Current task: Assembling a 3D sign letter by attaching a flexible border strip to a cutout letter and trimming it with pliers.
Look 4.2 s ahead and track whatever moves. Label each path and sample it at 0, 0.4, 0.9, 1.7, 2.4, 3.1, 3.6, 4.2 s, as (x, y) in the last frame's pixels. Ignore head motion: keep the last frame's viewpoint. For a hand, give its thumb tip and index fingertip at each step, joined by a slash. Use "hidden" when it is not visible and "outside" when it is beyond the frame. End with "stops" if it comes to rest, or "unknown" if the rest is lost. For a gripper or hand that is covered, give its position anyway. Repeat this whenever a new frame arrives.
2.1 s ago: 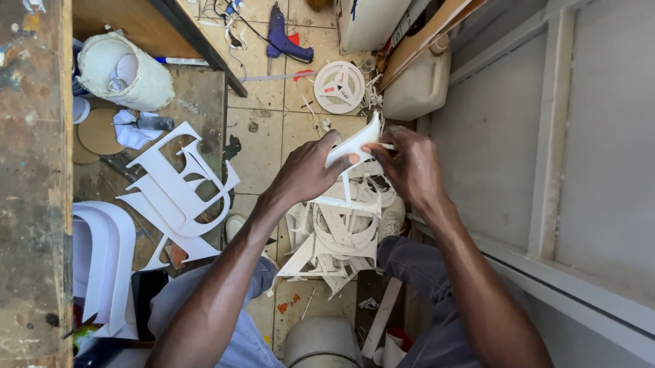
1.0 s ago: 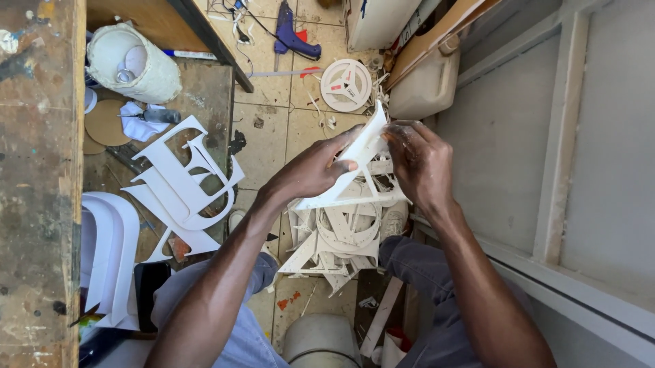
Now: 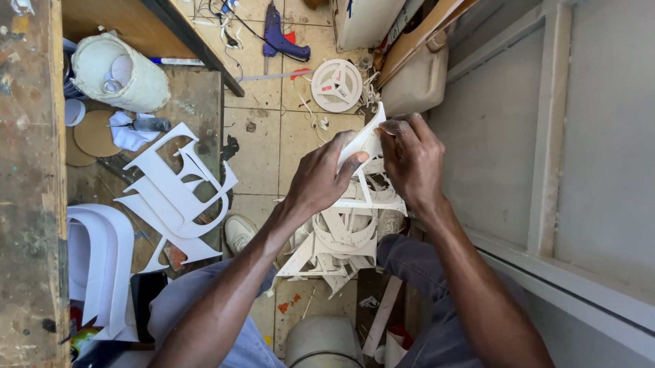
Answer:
white cutout letter A: (360, 172) (354, 178) (353, 180) (343, 179) (343, 181) (337, 185) (330, 185) (326, 188)
left hand: (360, 155)/(357, 133) (354, 154)/(344, 154) (364, 154)/(364, 149) (348, 132)/(338, 145) (348, 130)/(338, 149) (344, 134)/(332, 152) (328, 122)/(335, 140) (344, 132)/(336, 144)
right hand: (383, 130)/(383, 128) (372, 135)/(373, 137) (369, 139)/(378, 129) (370, 141)/(365, 131) (371, 153)/(358, 143) (372, 153)/(346, 142) (370, 156)/(341, 136) (356, 155)/(359, 120)

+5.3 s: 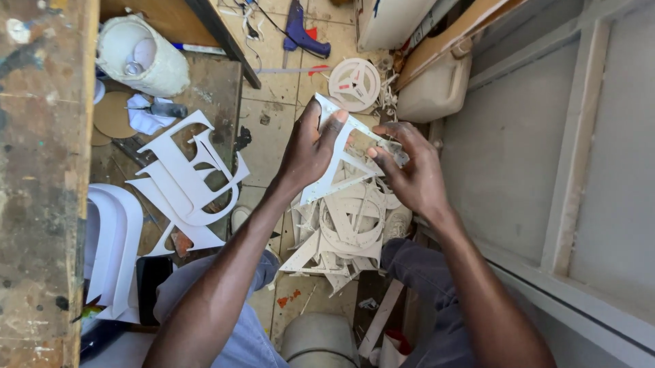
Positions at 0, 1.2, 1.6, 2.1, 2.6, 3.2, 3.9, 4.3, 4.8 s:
white cutout letter A: (338, 164) (358, 163) (364, 177) (372, 177) (371, 191) (375, 189) (370, 193) (383, 194) (365, 187)
left hand: (337, 109)/(338, 114) (364, 140)/(359, 131) (362, 141)/(350, 130) (368, 161)/(373, 125) (354, 171)/(359, 160) (351, 161)/(368, 153) (340, 155)/(362, 148) (362, 175)/(388, 150) (363, 137)/(361, 120)
right hand: (370, 150)/(375, 129) (386, 141)/(386, 140) (384, 145)/(380, 134) (390, 142)/(386, 135) (373, 163)/(366, 161) (396, 142)/(385, 142) (393, 151)/(387, 141) (383, 157)/(386, 150) (390, 145)/(392, 150)

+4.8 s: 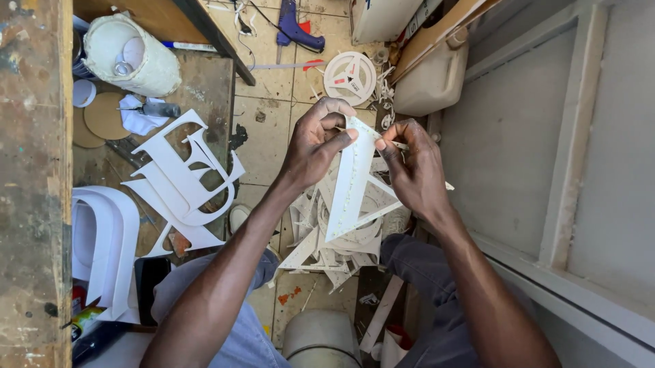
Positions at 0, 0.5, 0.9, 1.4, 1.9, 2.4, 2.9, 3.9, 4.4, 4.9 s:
white cutout letter A: (358, 184) (346, 185) (350, 186) (348, 189) (355, 193) (351, 192) (346, 192) (338, 177) (365, 184) (364, 191)
left hand: (355, 133)/(353, 115) (347, 125)/(350, 110) (352, 129)/(356, 117) (353, 122)/(361, 114) (361, 140)/(355, 130) (360, 133)/(360, 119) (356, 125)/(359, 114) (339, 122)/(339, 111) (348, 155)/(368, 134) (355, 169)/(349, 169)
right hand: (382, 141)/(385, 145) (375, 144)/(380, 147) (375, 142)/(383, 130) (377, 148)/(367, 130) (384, 146)/(366, 136) (386, 149)/(374, 147) (381, 154)/(363, 140) (372, 154)/(357, 123) (383, 152)/(375, 140) (370, 168)/(365, 161)

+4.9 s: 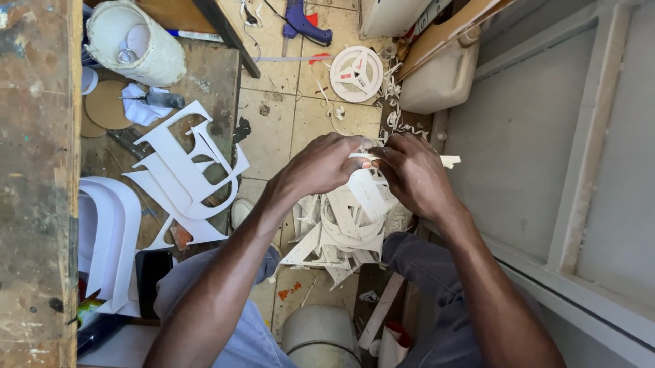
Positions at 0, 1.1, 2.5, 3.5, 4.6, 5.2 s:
white cutout letter A: (372, 188) (333, 181) (301, 115) (329, 108) (331, 128) (331, 133)
black and orange pliers: hidden hidden hidden hidden (373, 90) (361, 102)
left hand: (364, 166)/(359, 166) (322, 161)/(327, 153) (269, 103)/(277, 99) (305, 92)/(306, 92) (315, 106)/(320, 105) (324, 109)/(320, 113)
right hand: (380, 165)/(374, 158) (393, 150)/(390, 144) (409, 125)/(418, 103) (360, 122)/(364, 114) (369, 110)/(375, 104) (377, 109)/(365, 96)

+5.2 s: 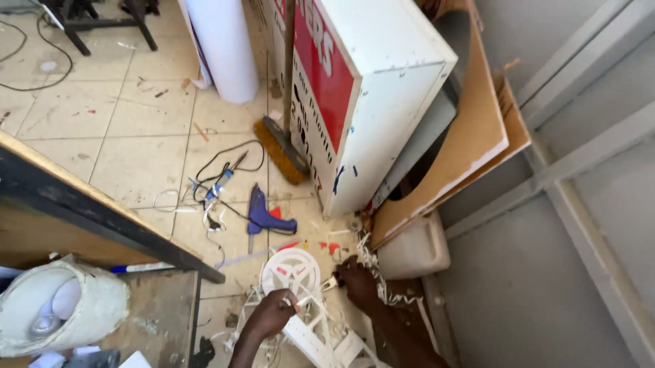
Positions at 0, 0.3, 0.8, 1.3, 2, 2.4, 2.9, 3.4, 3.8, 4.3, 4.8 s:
white cutout letter A: (312, 332) (311, 348) outside outside outside outside outside outside outside outside outside
black and orange pliers: (338, 279) (343, 294) outside outside outside outside outside outside (385, 352) (417, 328) (426, 331)
thin white flexible strip: hidden hidden (334, 317) (319, 343) (338, 341) (334, 353) (338, 350) (353, 343) (363, 315) (392, 320) (385, 331)
left hand: (299, 304)/(295, 310) (289, 319)/(292, 318) outside outside outside outside outside outside outside outside/(311, 338) outside/(323, 360)
right hand: (356, 283)/(340, 273) (340, 286)/(342, 281) outside outside outside outside outside outside outside/(373, 343) (404, 357)/(409, 313) (406, 366)/(414, 316)

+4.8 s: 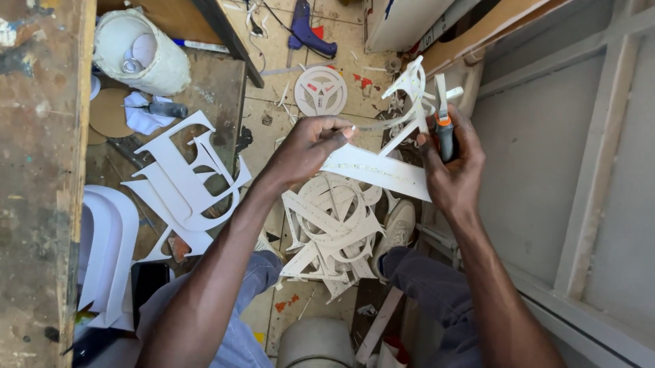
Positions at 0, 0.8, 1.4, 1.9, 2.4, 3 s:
white cutout letter A: (391, 158) (356, 253) (381, 196) (377, 203) (365, 224) (336, 242)
black and orange pliers: (444, 123) (440, 126) (490, 112) (434, 128) (441, 123) (531, 115)
thin white flexible strip: (414, 110) (427, 191) (438, 89) (417, 122) (411, 139) (468, 159)
left hand: (349, 132)/(359, 127) (330, 220)/(346, 227) (343, 161)/(343, 171) (346, 167)/(354, 172) (343, 187)/(344, 194) (321, 214)/(322, 219)
right hand: (420, 138)/(442, 103) (424, 141)/(427, 112) (468, 125)/(470, 105) (417, 138)/(416, 133) (427, 141)/(420, 116) (508, 126)/(531, 91)

